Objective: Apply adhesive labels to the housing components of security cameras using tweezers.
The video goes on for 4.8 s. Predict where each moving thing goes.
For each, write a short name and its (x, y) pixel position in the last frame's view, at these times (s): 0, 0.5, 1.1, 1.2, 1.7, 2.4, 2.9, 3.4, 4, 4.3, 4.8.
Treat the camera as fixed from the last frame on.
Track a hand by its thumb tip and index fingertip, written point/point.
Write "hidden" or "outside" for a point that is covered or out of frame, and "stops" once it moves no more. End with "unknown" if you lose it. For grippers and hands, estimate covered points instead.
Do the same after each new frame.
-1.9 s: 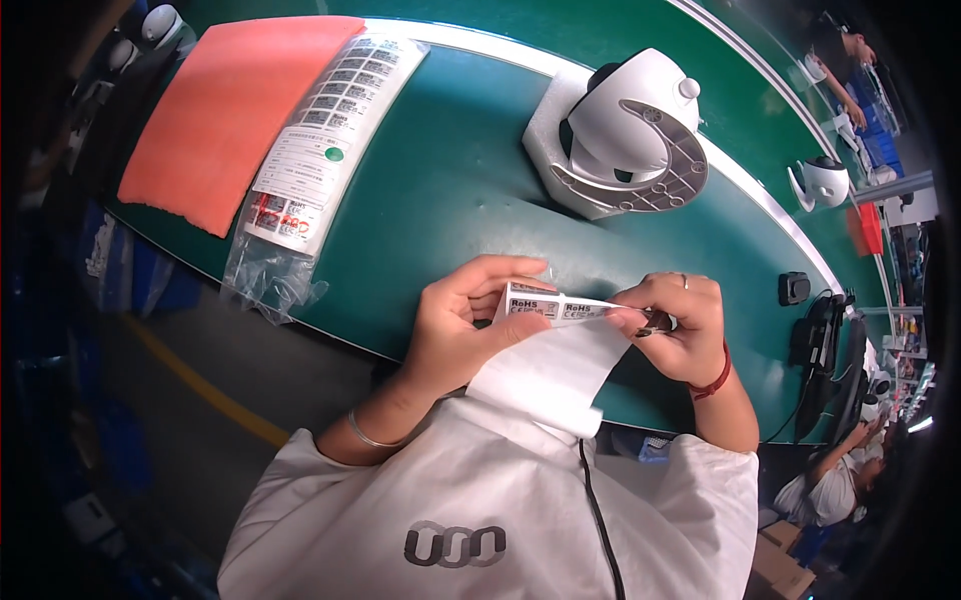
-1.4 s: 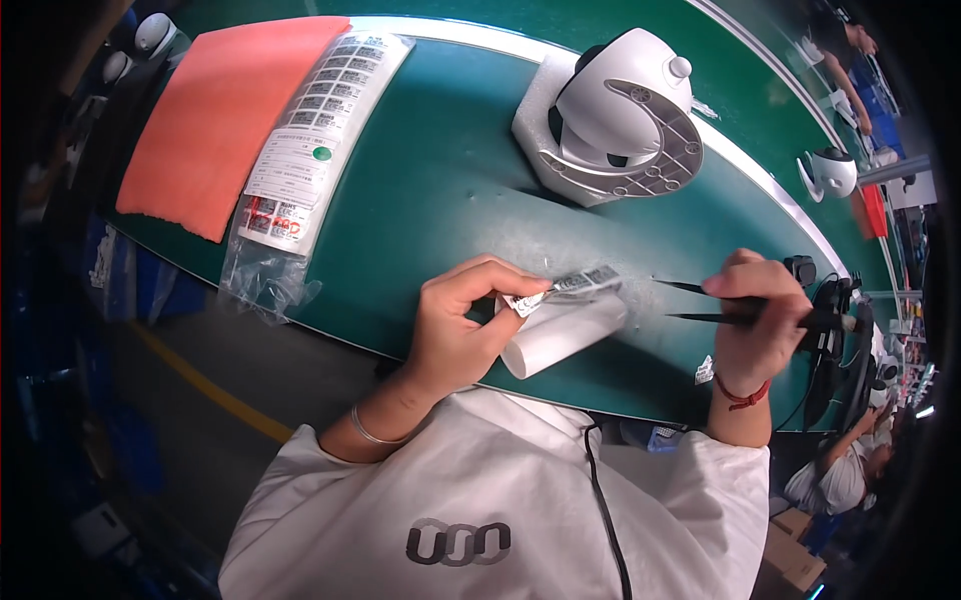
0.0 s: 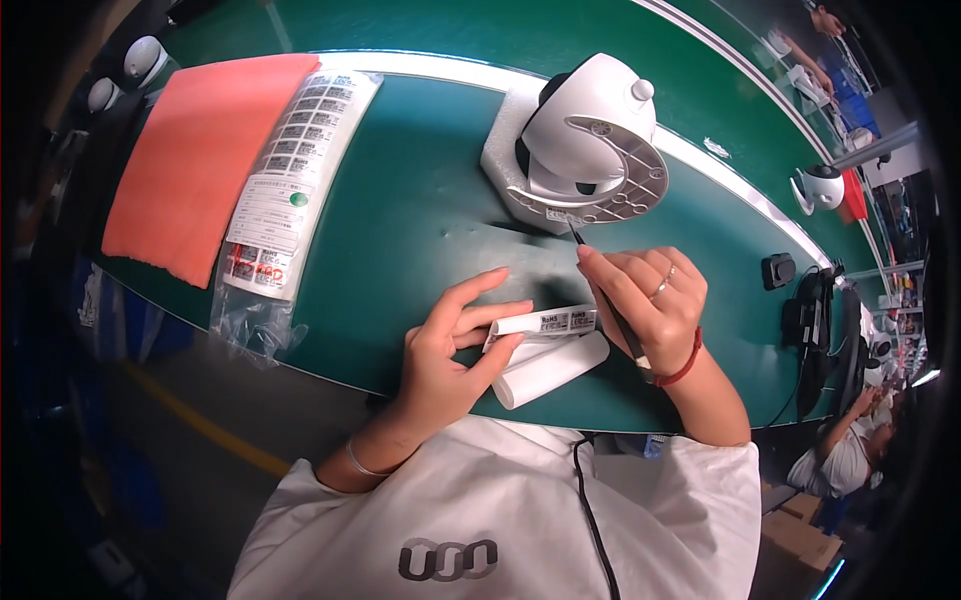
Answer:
black tweezers: (611, 303) (600, 299) (598, 297) (594, 297) (628, 253) (608, 301) (882, 234) (622, 154) (671, 95) (656, 109) (673, 122)
white security camera: (595, 136) (595, 136) (595, 136) (595, 136) (595, 136) (595, 136) (595, 136) (599, 134) (738, 72) (718, 86) (747, 107)
right hand: (607, 284)/(591, 250) (598, 271)/(584, 241) (591, 265)/(579, 239) (589, 267)/(577, 242) (586, 248)/(593, 221) (571, 265)/(562, 244) (850, 185)/(844, 157) (630, 189)/(636, 156) (691, 109)/(696, 103) (678, 122)/(678, 116) (679, 121)/(686, 100)

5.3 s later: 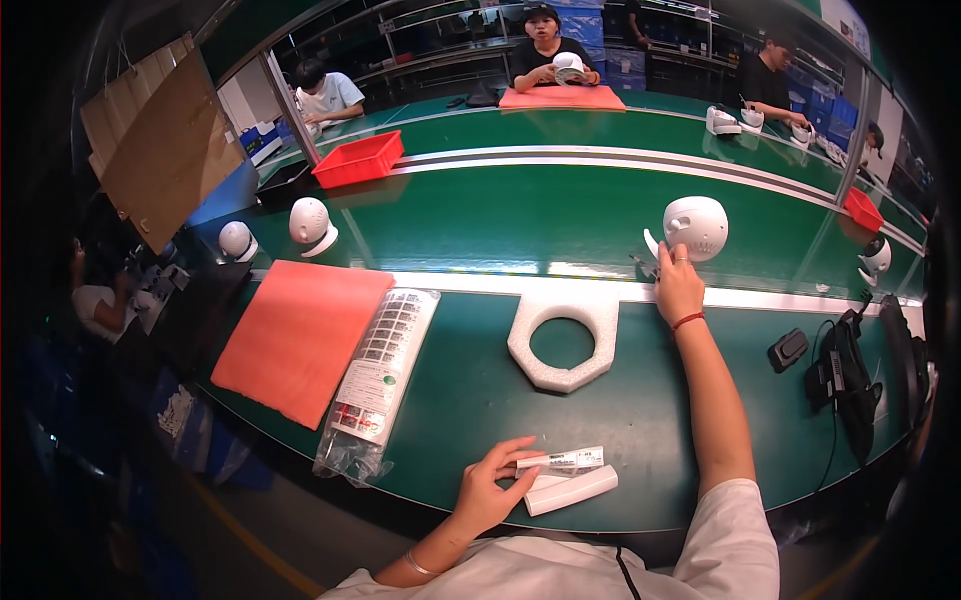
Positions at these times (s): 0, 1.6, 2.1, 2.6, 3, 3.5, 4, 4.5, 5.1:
white security camera: (692, 234) (818, 265) stops
right hand: (666, 269)/(663, 247) (669, 280)/(675, 278) stops

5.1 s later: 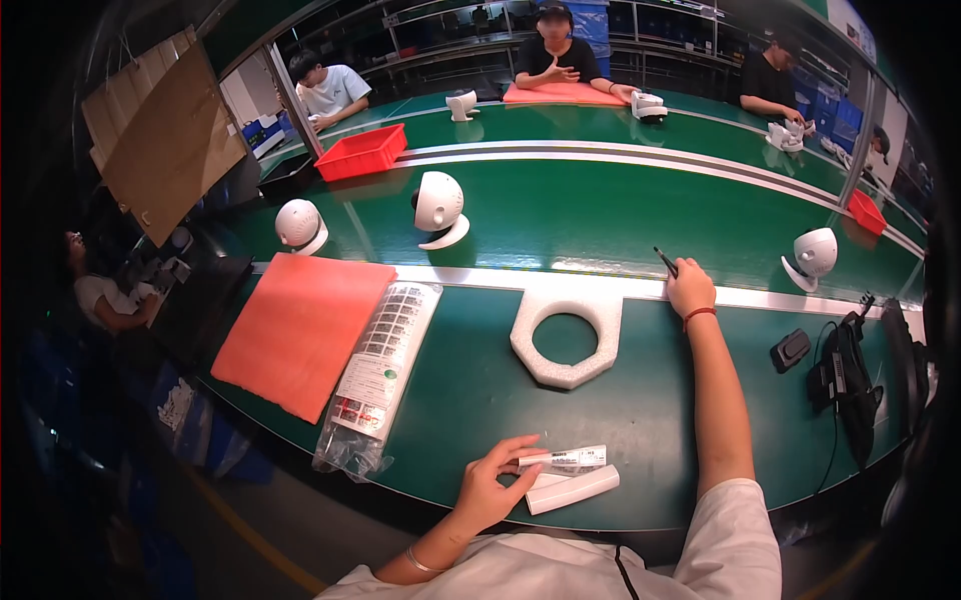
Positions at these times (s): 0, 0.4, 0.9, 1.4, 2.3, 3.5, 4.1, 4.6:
white label backing sheet: (569, 475) (570, 478) (570, 477) (572, 479) (577, 483) (533, 461) (550, 479) (545, 470)
black tweezers: (667, 262) (668, 264) (668, 264) (668, 268) (545, 238) (578, 455) (577, 461) (625, 407)
white security camera: (440, 207) (440, 207) (440, 207) (440, 207) (506, 208) (564, 327) stops
right hand: (672, 274)/(677, 272) (671, 272)/(677, 273) (669, 271)/(678, 274) (668, 274)/(679, 277) (559, 243)/(541, 235) (555, 444)/(556, 424) (568, 438)/(577, 435) (589, 447)/(591, 408)

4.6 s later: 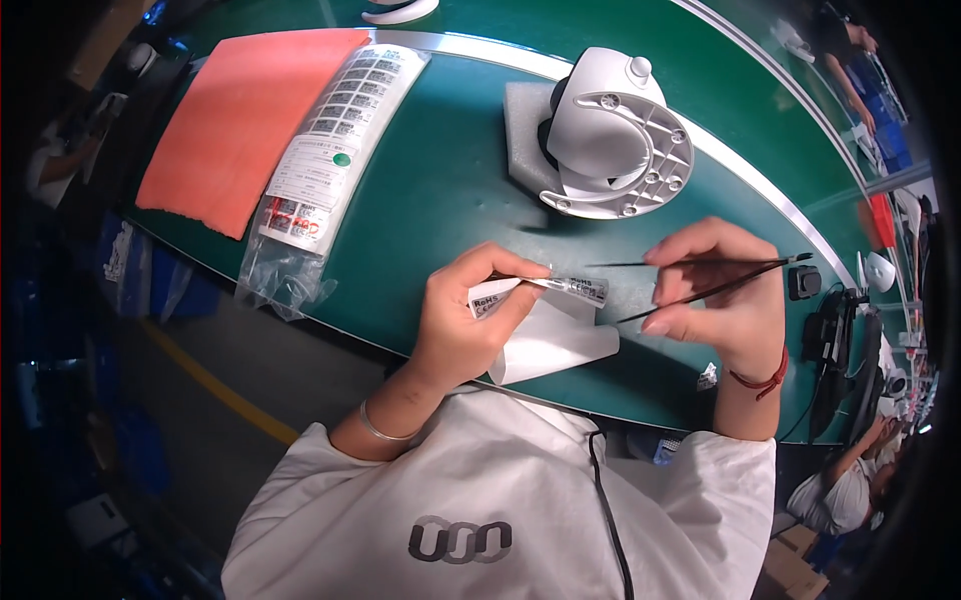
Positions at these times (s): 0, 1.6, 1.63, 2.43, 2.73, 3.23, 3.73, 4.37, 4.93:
white label backing sheet: (550, 327) (536, 315) (537, 314) (537, 315) (542, 317) (545, 319) (561, 331) (563, 333) (569, 329)
black tweezers: (706, 280) (646, 288) (647, 288) (674, 241) (620, 287) (726, 352) (650, 138) hidden hidden
white security camera: (616, 132) (616, 132) (616, 132) (616, 132) (616, 132) (616, 132) (603, 124) (779, 97) (780, 110)
left hand: (538, 289)/(537, 278) (519, 308)/(521, 256) (519, 308)/(522, 256) (517, 308)/(524, 263) (521, 310)/(528, 268) (526, 314)/(539, 281) (545, 324)/(559, 294) (551, 329)/(566, 297) (557, 323)/(571, 292)
right hand: (641, 321)/(654, 263) (633, 275)/(629, 249) (632, 273)/(627, 247) (645, 239)/(644, 224) (606, 263)/(601, 242) (688, 272)/(682, 246) (641, 150)/(662, 121) (765, 94)/(780, 102) (739, 128)/(749, 109)

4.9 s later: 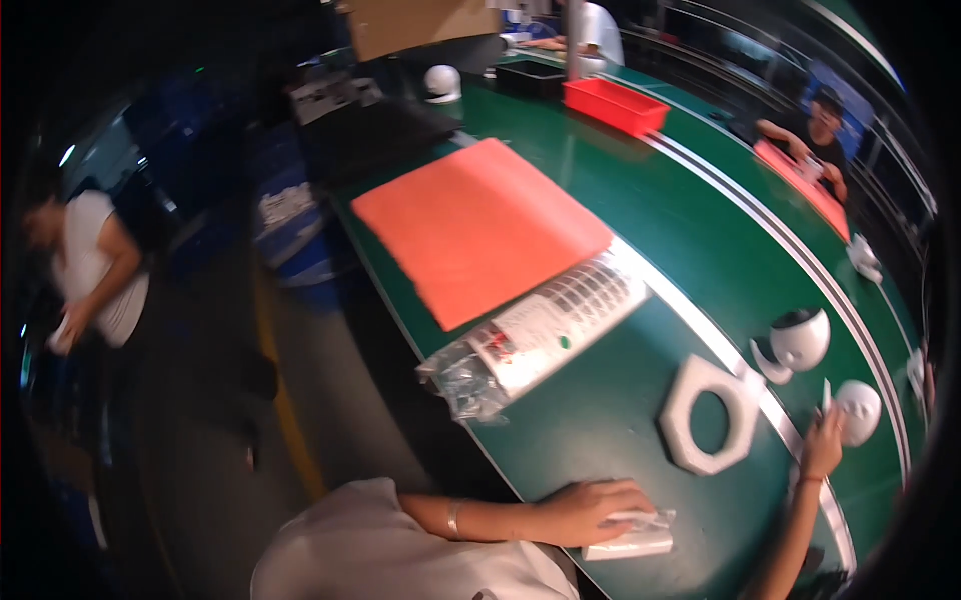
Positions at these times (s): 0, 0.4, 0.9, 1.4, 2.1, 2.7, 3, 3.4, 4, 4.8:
white label backing sheet: (631, 534) (628, 533) (626, 532) (622, 523) (644, 500) (635, 507) (625, 484) (624, 488) (620, 499) (593, 524)
black tweezers: hidden (802, 412) (811, 416) (830, 424) (702, 527) (702, 521) (771, 535) (752, 523) (733, 503) (683, 538)
white security camera: (853, 412) (853, 407) (863, 475) stops
white security camera: (794, 343) (794, 343) (827, 357) (821, 401) (733, 417) stops
small printed adhesive label: hidden hidden hidden hidden hidden hidden (670, 469) (664, 473) (666, 492) (691, 473)
left hand: (625, 527)/(648, 511) (621, 523)/(641, 507) (618, 522)/(639, 507) (616, 507)/(627, 492) (642, 479)/(639, 463) (646, 492)/(646, 449) (633, 467)/(626, 428) (630, 462)/(623, 425) (626, 478)/(625, 433) (598, 500)/(602, 468)
right hand: (822, 419)/(836, 404) (799, 411)/(808, 409) (789, 392)/(797, 382) (806, 422)/(820, 408) (672, 513)/(702, 486) (676, 509)/(681, 496) (778, 506)/(752, 505) (711, 531)/(734, 495) (714, 505)/(715, 490) (684, 533)/(687, 516)

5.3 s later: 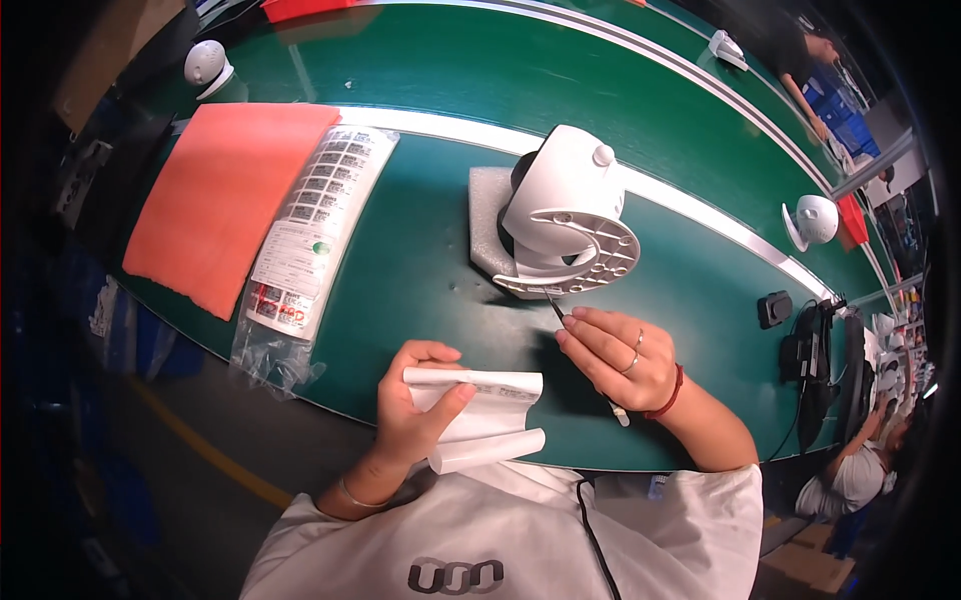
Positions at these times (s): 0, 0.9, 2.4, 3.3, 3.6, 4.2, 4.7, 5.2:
white label backing sheet: (483, 417) (483, 417) (496, 409) (495, 409) (500, 415) (498, 403) (487, 403) (497, 400)
black tweezers: (589, 360) (586, 343) hidden hidden (655, 160) (647, 172) (630, 169) (635, 167)
white security camera: (571, 210) (571, 210) (571, 210) (713, 144) (691, 132) (732, 155) stops
left hand: (470, 388)/(448, 354) (470, 387)/(449, 354) (489, 382)/(473, 357) (494, 383)/(479, 354) (494, 388)/(479, 358) (476, 374)/(469, 339) (468, 377)/(463, 341) (467, 377)/(474, 341)
right hand: (582, 347)/(571, 335) (575, 330)/(570, 324) (664, 241)/(644, 203) (681, 165)/(683, 157) (654, 161)/(664, 154) (644, 169)/(647, 168) stops

